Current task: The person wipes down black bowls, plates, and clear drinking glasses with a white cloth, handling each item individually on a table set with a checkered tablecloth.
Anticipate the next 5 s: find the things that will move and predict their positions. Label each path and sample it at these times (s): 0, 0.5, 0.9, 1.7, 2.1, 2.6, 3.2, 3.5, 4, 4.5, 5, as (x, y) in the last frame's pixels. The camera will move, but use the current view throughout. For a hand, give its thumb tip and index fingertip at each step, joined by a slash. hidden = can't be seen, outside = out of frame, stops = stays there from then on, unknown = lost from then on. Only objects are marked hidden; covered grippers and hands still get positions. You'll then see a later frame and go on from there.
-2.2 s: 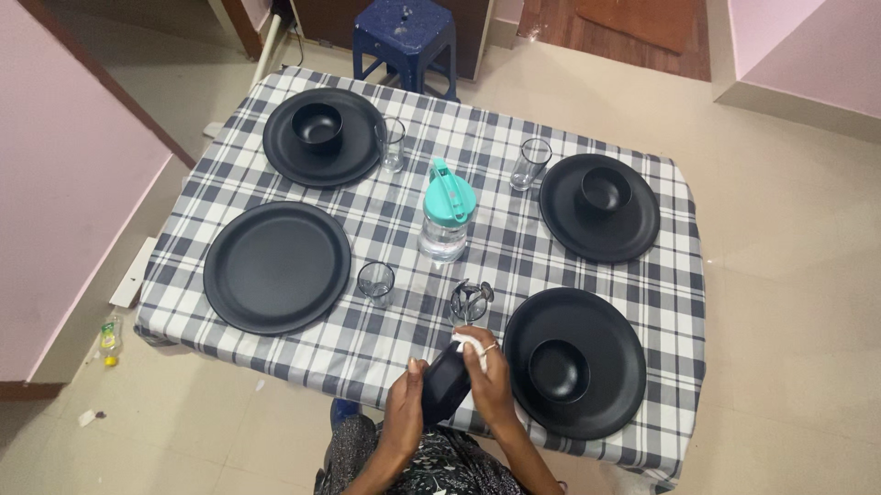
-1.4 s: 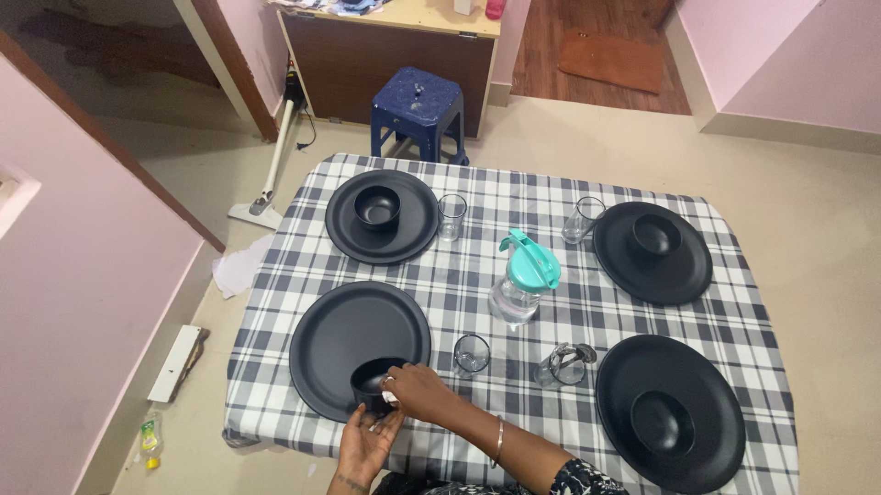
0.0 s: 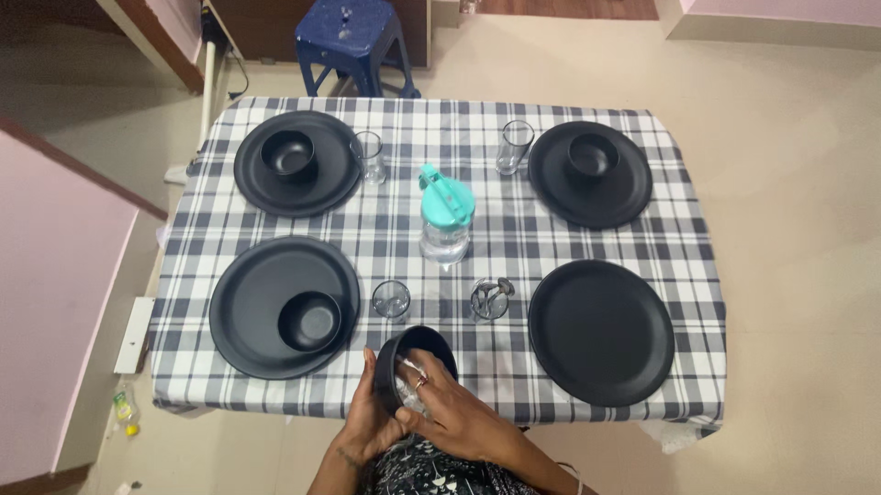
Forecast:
black bowl: (413, 362) (390, 349) (411, 335) (573, 330) (599, 320) stops
white cloth: (412, 391) (452, 317) (422, 294) (557, 349) (508, 279) (511, 300) (565, 319) (513, 371) (481, 338) (395, 289) (466, 301)
metal spoon: hidden hidden hidden hidden (490, 278) (472, 328) (524, 361) (511, 343) (477, 300) (381, 286) (374, 287)
left hand: (364, 349)/(421, 363) (345, 323)/(379, 329) (387, 321)/(402, 349) (439, 364)/(432, 350) (401, 366)/(392, 353) (464, 348)/(471, 370) (509, 383)/(517, 410) (503, 373)/(519, 399) (439, 402)/(427, 405) (329, 373)/(328, 370) (376, 343)/(386, 337)
right hand: (400, 402)/(400, 360) (426, 337)/(430, 326) (425, 300)/(414, 284) (541, 347)/(556, 338) (495, 272)/(498, 265) (494, 282)/(507, 277) (542, 311)/(542, 312) (508, 357)/(496, 357) (459, 337)/(457, 335) (384, 288)/(387, 277) (460, 297)/(461, 286)

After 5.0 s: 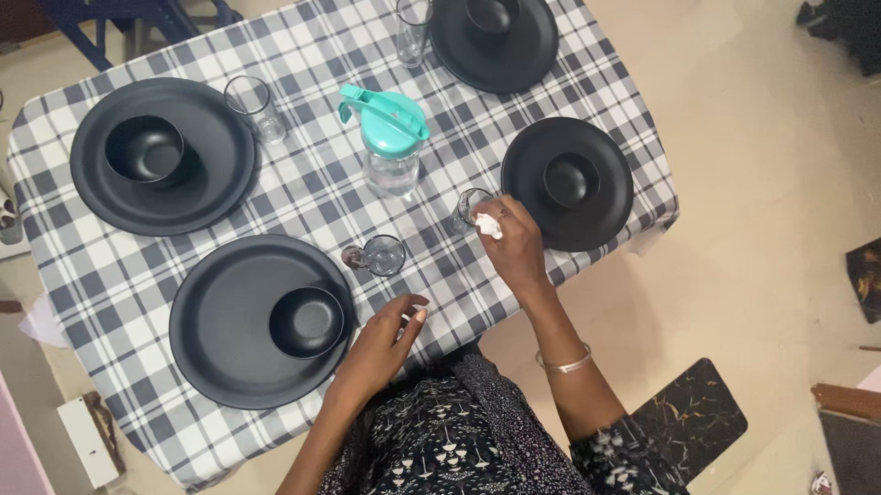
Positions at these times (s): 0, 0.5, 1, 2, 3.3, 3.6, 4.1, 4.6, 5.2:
white cloth: (489, 226) (490, 208) (538, 204) (447, 286) (484, 225) (508, 269) (518, 203) (491, 268) (512, 251)
metal spoon: hidden (482, 210) (517, 211) (450, 316) hidden hidden hidden hidden hidden
metal spoon: hidden hidden hidden hidden hidden (487, 241) (498, 273) (473, 287) (473, 283)
left hand: (426, 311)/(425, 301) (450, 318)/(447, 311) (488, 279)/(478, 276) (467, 327)/(464, 335) (430, 317)/(426, 323) (494, 280)/(471, 259) (502, 297)/(506, 313) (482, 299)/(474, 305) (475, 306)/(475, 319)
right hand: (480, 224)/(478, 212) (490, 219)/(485, 200) (519, 207)/(515, 198) (429, 288)/(428, 282) (466, 227)/(471, 206) (495, 256)/(489, 237) (492, 208)/(495, 203) (481, 253)/(474, 240) (500, 218)/(491, 228)

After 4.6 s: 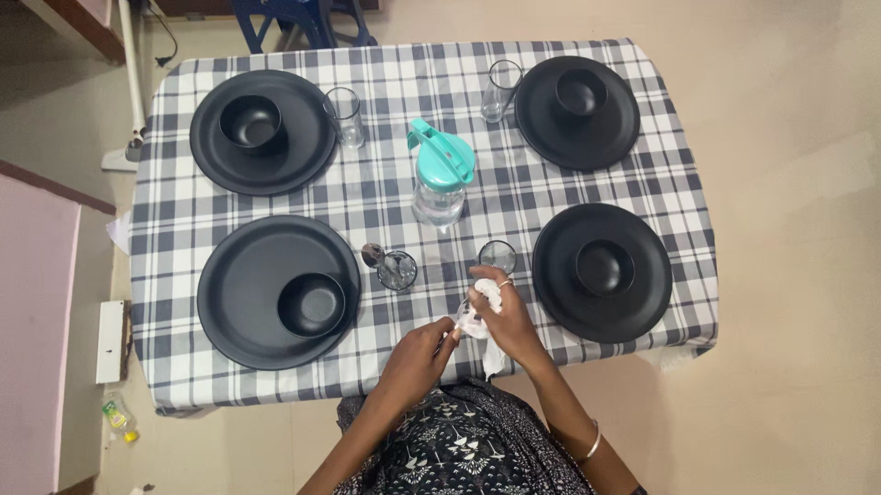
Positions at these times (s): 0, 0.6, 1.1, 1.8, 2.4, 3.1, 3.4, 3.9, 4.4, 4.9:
black bowl: (603, 267) (603, 267) (603, 267) (608, 272) (496, 349) (450, 319) (472, 311) (457, 326) (486, 333) (619, 274)
white cloth: (483, 308) (512, 300) (449, 263) (567, 288) (558, 342) (490, 332) (539, 302) (449, 371) (471, 364) (608, 279)
metal spoon: (461, 320) (463, 318) (422, 261) (380, 290) stops
left hand: (460, 332)/(453, 336) (453, 336)/(450, 349) (373, 341)/(368, 344) (383, 343)/(374, 340) (465, 321)/(476, 319) (402, 301)/(439, 305) (422, 296)/(471, 296) (396, 313)/(432, 315) (434, 315)/(457, 316) (523, 340)/(543, 349)
right hand: (478, 291)/(477, 277) (509, 265)/(499, 272) (436, 241)/(437, 233) (562, 268)/(575, 256) (532, 335)/(525, 323) (469, 313)/(472, 316) (557, 289)/(544, 279) (463, 373)/(441, 356) (464, 386)/(461, 353) (597, 292)/(605, 278)

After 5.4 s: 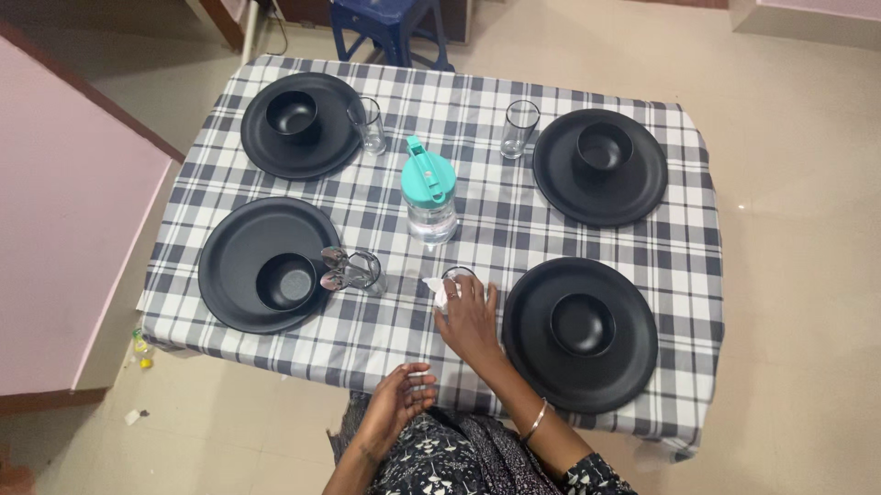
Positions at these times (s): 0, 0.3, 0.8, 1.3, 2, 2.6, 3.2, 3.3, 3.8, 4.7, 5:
white cloth: (440, 290) (455, 324) (444, 359) (468, 354) (435, 308) (443, 339) (443, 363) (447, 363) (440, 352) (496, 329) (466, 340)
clear drinking glass: (458, 282) (450, 338) (439, 333) (443, 381) (428, 321) (439, 279) stops
metal spoon: (337, 279) (337, 279) (337, 279) (337, 279) (337, 279) (327, 287) (391, 335) (405, 335) (448, 371) (466, 355) (452, 365)
left hand: (405, 366)/(427, 369) (428, 368)/(420, 350) (429, 328)/(446, 335) (410, 342)/(458, 360) (390, 349)/(418, 354) (325, 289)/(320, 296) (367, 322)/(378, 327) (377, 328)/(396, 329) (452, 382)/(454, 401) (456, 373)/(451, 385) (449, 375)/(440, 365)
right hand: (442, 313)/(452, 284) (452, 345)/(452, 329) (448, 367)/(447, 340) (467, 366)/(468, 353) (426, 333)/(439, 327) (440, 352)/(450, 346) (427, 368)/(426, 368) (430, 372)/(430, 375) (446, 352)/(452, 330) (495, 329)/(489, 324) (450, 347)/(453, 340)

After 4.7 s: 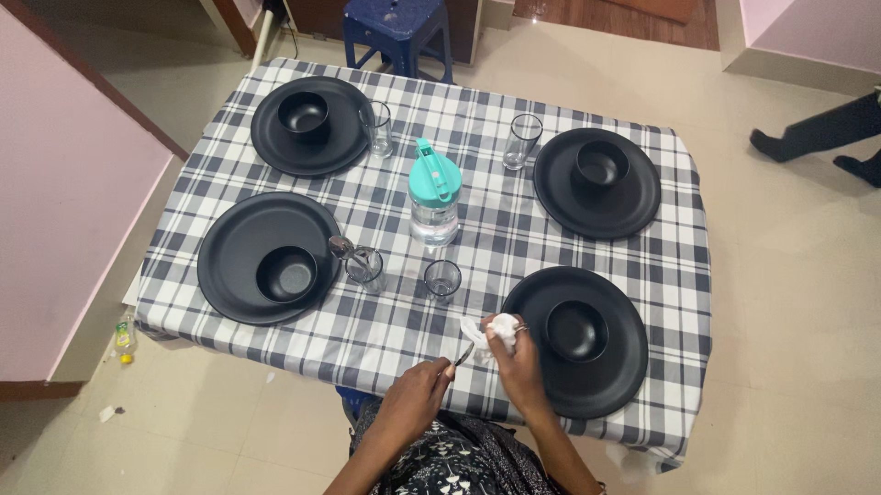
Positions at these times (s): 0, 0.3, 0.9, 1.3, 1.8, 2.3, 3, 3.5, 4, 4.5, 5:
white cloth: (496, 331) (465, 339) (475, 276) (466, 272) (367, 270) (414, 267) (417, 284) (439, 280) (489, 271) (405, 286) (385, 314)
metal spoon: hidden hidden hidden (334, 247) (341, 266) (385, 306) (399, 314) (409, 317) (459, 275) (409, 254) hidden
metal spoon: (464, 353) (449, 363) (436, 287) (430, 271) (409, 242) (409, 242) (409, 242) (409, 242) (409, 242) hidden hidden
left hand: (453, 369)/(447, 381) (446, 371)/(437, 361) (360, 349)/(351, 342) (330, 263)/(319, 243) (331, 271)/(336, 271) (378, 329)/(377, 349) (382, 335)/(381, 363) (377, 327)/(374, 361) (357, 300)/(354, 308) (348, 254)/(344, 231) (362, 256)/(366, 241)
right hand: (495, 331)/(490, 326) (449, 344)/(451, 339) (464, 281)/(466, 257) (460, 272)/(462, 247) (359, 275)/(380, 256) (421, 252)/(411, 258) (423, 266)/(417, 266) (441, 275)/(435, 268) (461, 269)/(472, 266) (400, 289)/(403, 272) (373, 319)/(378, 304)

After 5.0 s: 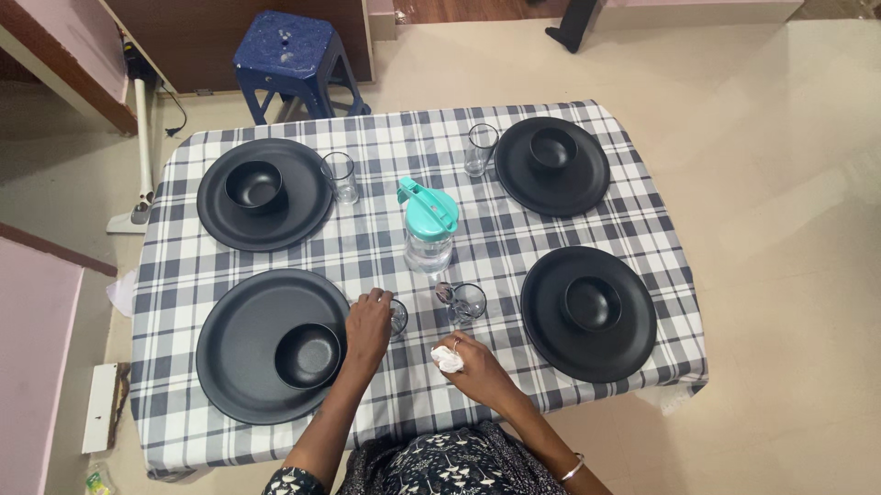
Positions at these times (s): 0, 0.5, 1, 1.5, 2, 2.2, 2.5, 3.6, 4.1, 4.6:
black bowl: (592, 304) (592, 304) (592, 304) (592, 304) (592, 304) (592, 304) (592, 304) (592, 304) (591, 314) (528, 327)
white cloth: (447, 359) (460, 332) (435, 351) (451, 319) (507, 293) (473, 339) (456, 338) (491, 276) (551, 310) (556, 326)
metal spoon: (391, 311) (386, 314) (386, 330) (457, 356) (450, 333) (457, 368) (452, 368) (459, 303) hidden hidden
left hand: (390, 310)/(388, 294) (381, 321)/(387, 301) (386, 308)/(396, 317) (455, 367)/(459, 394) (442, 360)/(441, 396) (450, 372)/(438, 395) (459, 383)/(445, 405) (412, 387)/(397, 383) (418, 386)/(403, 381) (449, 363)/(454, 352)
right hand: (438, 369)/(436, 351) (440, 343)/(441, 323) (419, 358)/(414, 353) (441, 313)/(449, 310) (492, 281)/(486, 292) (475, 315)/(467, 306) (448, 333)/(445, 326) (482, 281)/(494, 281) (547, 323)/(564, 307) (550, 332)/(541, 316)

